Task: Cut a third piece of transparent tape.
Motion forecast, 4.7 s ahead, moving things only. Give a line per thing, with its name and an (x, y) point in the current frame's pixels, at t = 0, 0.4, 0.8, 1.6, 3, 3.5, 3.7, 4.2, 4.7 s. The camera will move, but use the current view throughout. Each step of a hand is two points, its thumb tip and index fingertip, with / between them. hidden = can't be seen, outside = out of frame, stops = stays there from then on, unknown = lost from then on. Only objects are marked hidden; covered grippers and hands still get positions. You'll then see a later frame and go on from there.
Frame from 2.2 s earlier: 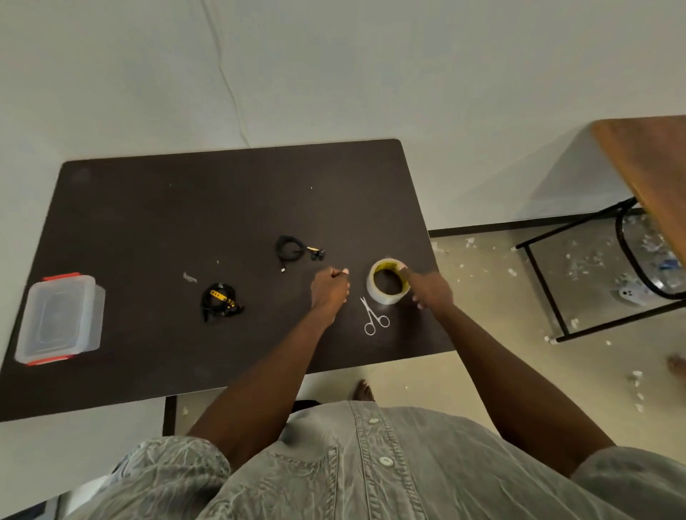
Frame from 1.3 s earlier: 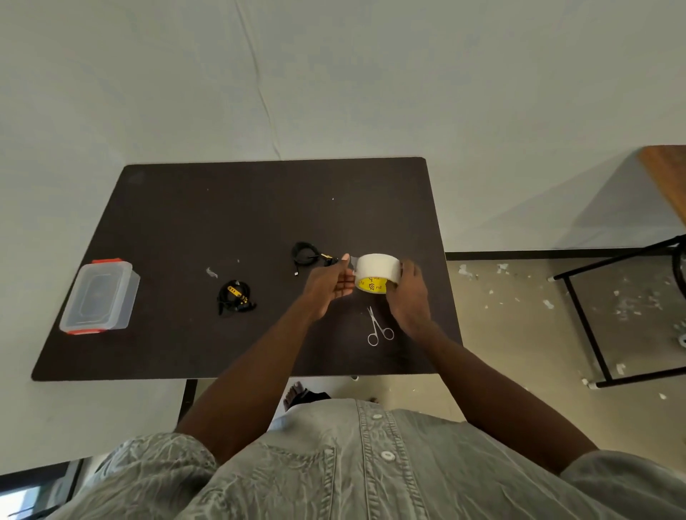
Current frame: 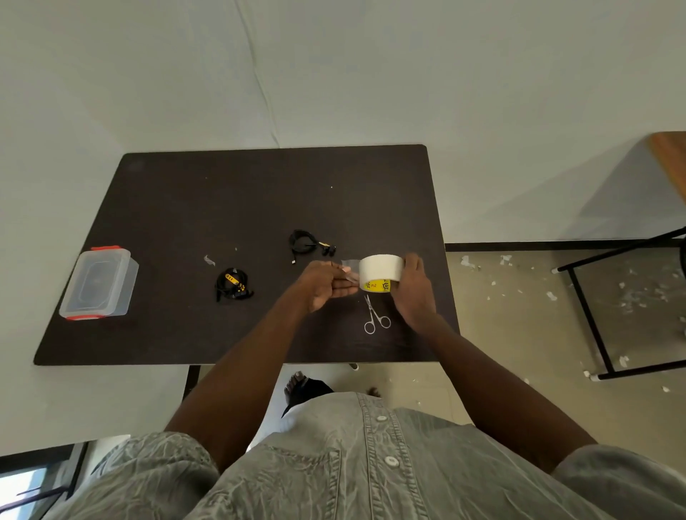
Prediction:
roll of transparent tape: (381, 272) (386, 268) (394, 269) (390, 270) (396, 268) stops
small metal scissors: (374, 316) (374, 316) (374, 316) (376, 308) (375, 302) (373, 297) (374, 297) (377, 290) (379, 290)
left hand: (348, 273)/(352, 273) (354, 272)/(356, 272) (364, 276)/(366, 273) (365, 280)/(363, 273) (367, 274)/(369, 270) stops
right hand: (392, 282)/(402, 262) (402, 277)/(407, 258) (410, 279)/(417, 257) (376, 323)/(386, 306) (366, 310)/(362, 314) (367, 303)/(359, 307) (369, 300)/(359, 303) (372, 291)/(361, 296) (373, 292)/(365, 298)

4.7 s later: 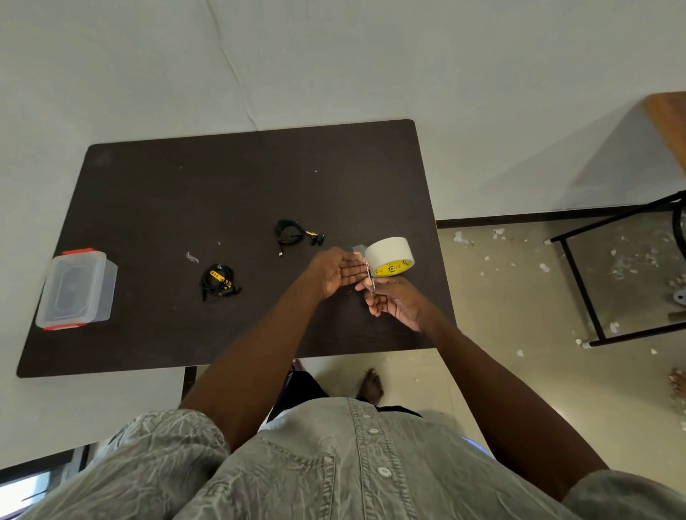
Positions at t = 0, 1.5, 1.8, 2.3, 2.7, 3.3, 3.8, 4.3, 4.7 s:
small metal scissors: (371, 281) (370, 276) (367, 273) (366, 269) (365, 268) (361, 260) (374, 304) (378, 314) (378, 314)
right hand: (365, 284)/(357, 290) (363, 271)/(357, 286) (360, 273)/(356, 285) (360, 276)/(357, 286) (360, 262)/(355, 282) (353, 252)/(349, 272) (373, 321)/(387, 316) (390, 297)/(395, 292) (409, 254)/(410, 252)

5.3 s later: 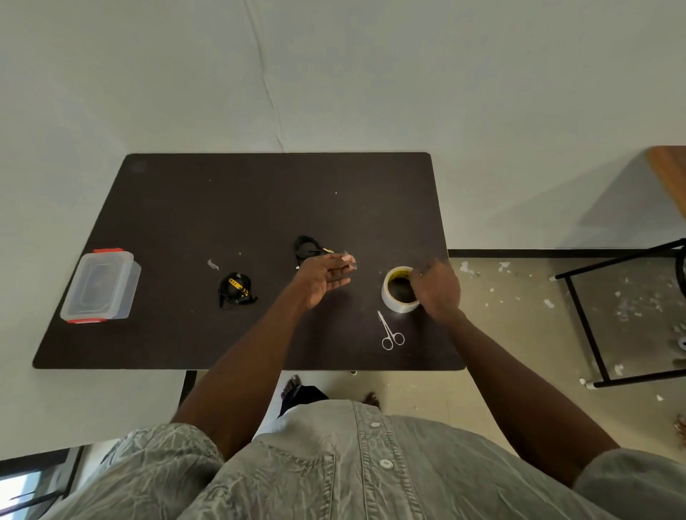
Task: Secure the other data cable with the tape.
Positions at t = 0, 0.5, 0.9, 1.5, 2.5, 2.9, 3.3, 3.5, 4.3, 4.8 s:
coiled black cable with small yellow tag: (308, 248) (308, 248) (308, 248) (308, 248) (308, 248) (308, 248) (308, 248) (308, 247) (289, 240) (286, 217)
small piece of transparent tape: (349, 258) (346, 250) (344, 249) (320, 238) (322, 231) (321, 232) (316, 236) (315, 241) (308, 240) (297, 206)
left hand: (350, 261)/(351, 260) (345, 254)/(347, 252) (342, 252)/(343, 249) (319, 242)/(321, 239) (295, 238)/(293, 237) (288, 233)/(283, 228) (301, 216)/(294, 223) (300, 243)/(296, 232) (286, 235)/(287, 231) (286, 205)/(287, 205)
right hand: (413, 270)/(418, 276) (350, 259)/(350, 258) (345, 255)/(348, 255) (324, 245)/(326, 242) (334, 234)/(335, 229) (330, 237)/(333, 230) (327, 243)/(329, 233) (326, 247)/(329, 238) (316, 242)/(315, 235) (301, 211)/(303, 204)

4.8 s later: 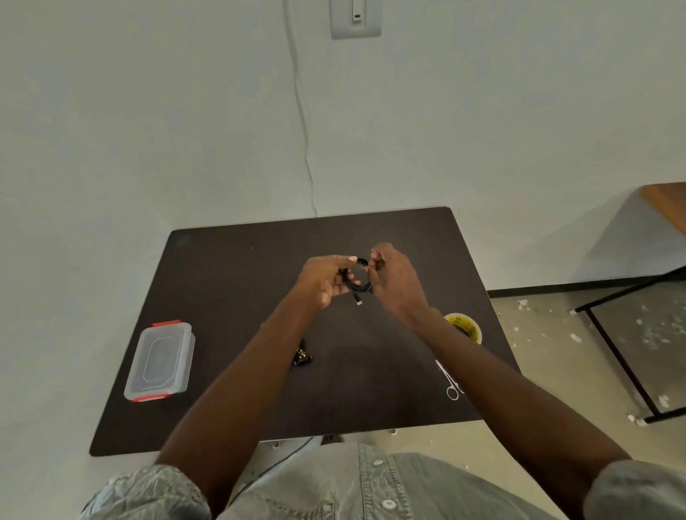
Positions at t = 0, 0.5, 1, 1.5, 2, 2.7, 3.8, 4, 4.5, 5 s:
coiled black cable with small yellow tag: (358, 276) (358, 271) (357, 266) (352, 264) (354, 264) (350, 265) (343, 265) stops
small piece of transparent tape: (368, 265) (360, 260) hidden hidden hidden (356, 246) (352, 250) stops
left hand: (355, 264)/(355, 264) (359, 254)/(358, 255) (356, 252)/(357, 250) (353, 254)/(352, 253) (347, 252)/(350, 249) (343, 255)/(355, 248) (342, 252)/(338, 245) (345, 252)/(341, 246) stops
right hand: (371, 269)/(373, 263) (368, 263)/(368, 254) (364, 248)/(370, 249) (362, 247)/(368, 247) (363, 249)/(366, 243) (362, 248)/(367, 239) (365, 251)/(361, 248) (358, 253)/(354, 249) (359, 255)/(356, 259) (357, 250)/(352, 247)

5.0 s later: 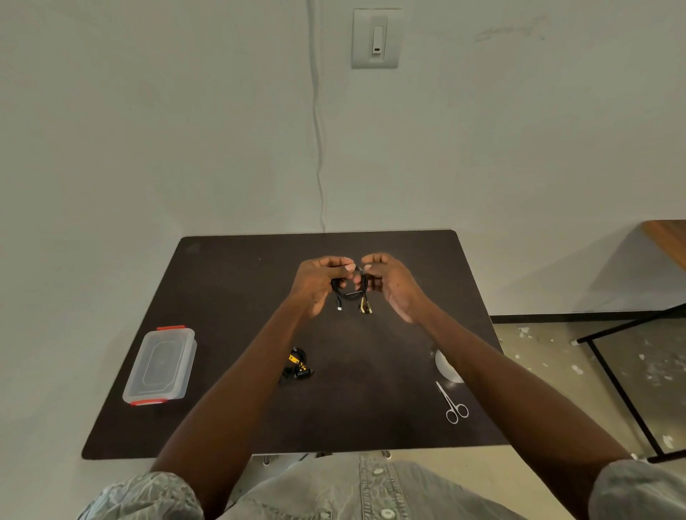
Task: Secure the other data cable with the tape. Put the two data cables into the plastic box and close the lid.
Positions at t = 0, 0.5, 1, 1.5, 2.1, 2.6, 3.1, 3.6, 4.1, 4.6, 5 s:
coiled black cable with small yellow tag: (350, 285) (352, 294) (348, 307) (364, 332) (361, 337) stops
clear plastic box with red latches: (163, 366) (163, 366) (163, 366) (163, 366) (163, 366) (162, 360) (262, 312) (306, 294) stops
clear plastic lid: (159, 365) (159, 365) (159, 365) (159, 365) (159, 365) (160, 358) (263, 311) (307, 293) (305, 293) (264, 273) (241, 308)
left hand: (352, 270)/(352, 265) (350, 279)/(349, 274) (343, 294)/(341, 291) (327, 328)/(330, 330) (237, 352)/(248, 365) (152, 383)/(139, 395) (238, 308)/(231, 306) (279, 293)/(276, 293) (299, 305)/(282, 265) (278, 296)/(253, 281) (260, 312)/(242, 310)
right hand: (366, 267)/(361, 264) (357, 276)/(355, 289) (356, 300)/(349, 300) (377, 324)/(375, 331) (320, 353)/(313, 351) (234, 345)/(228, 347) (291, 299)/(294, 306) (335, 290)/(332, 287) (338, 295)/(340, 293) (342, 299)/(341, 294) (352, 304)/(348, 302)

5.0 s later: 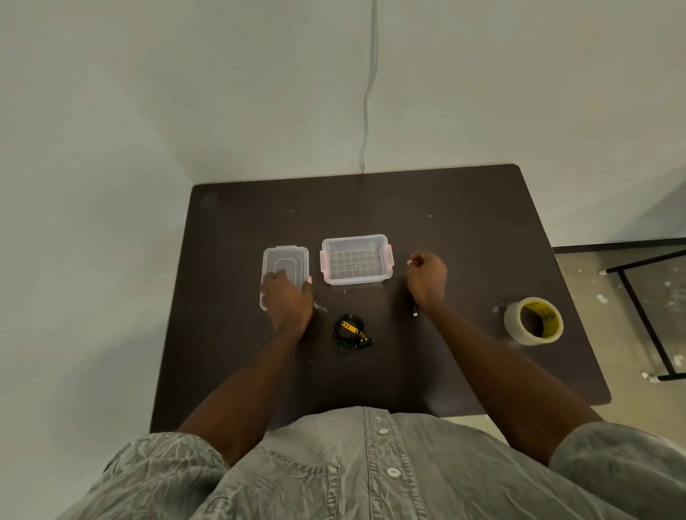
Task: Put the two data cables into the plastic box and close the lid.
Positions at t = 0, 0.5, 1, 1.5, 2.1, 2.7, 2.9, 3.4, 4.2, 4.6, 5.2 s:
coiled black cable with small yellow tag: (415, 308) (424, 296) (416, 268) (372, 230) (359, 244) (363, 252) stops
coiled black cable with large yellow label: (350, 332) (356, 332) (350, 287) (344, 248) (342, 261) stops
clear plastic lid: (285, 274) (284, 277) (284, 277) (284, 277) (284, 277) (284, 277) (284, 277) (281, 277) (356, 248) (356, 254) (356, 257)
left hand: (309, 280)/(287, 277) (344, 319)/(344, 316) (340, 281)/(339, 278) (316, 241)/(320, 243) (327, 254)/(308, 254) (331, 258)/(328, 251) (327, 256)/(324, 245) (308, 297)/(263, 284) (336, 254)/(326, 246) (324, 262)/(321, 251) (328, 270)/(327, 273)
right hand: (415, 267)/(409, 264) (428, 295)/(434, 304) (428, 267)/(431, 270) (382, 234)/(391, 232) (372, 245)/(373, 248) (368, 264)/(373, 262) (367, 261)/(374, 262) (371, 285)/(365, 272) (394, 263)/(387, 269) (391, 263)/(396, 264) (390, 275)/(386, 272)

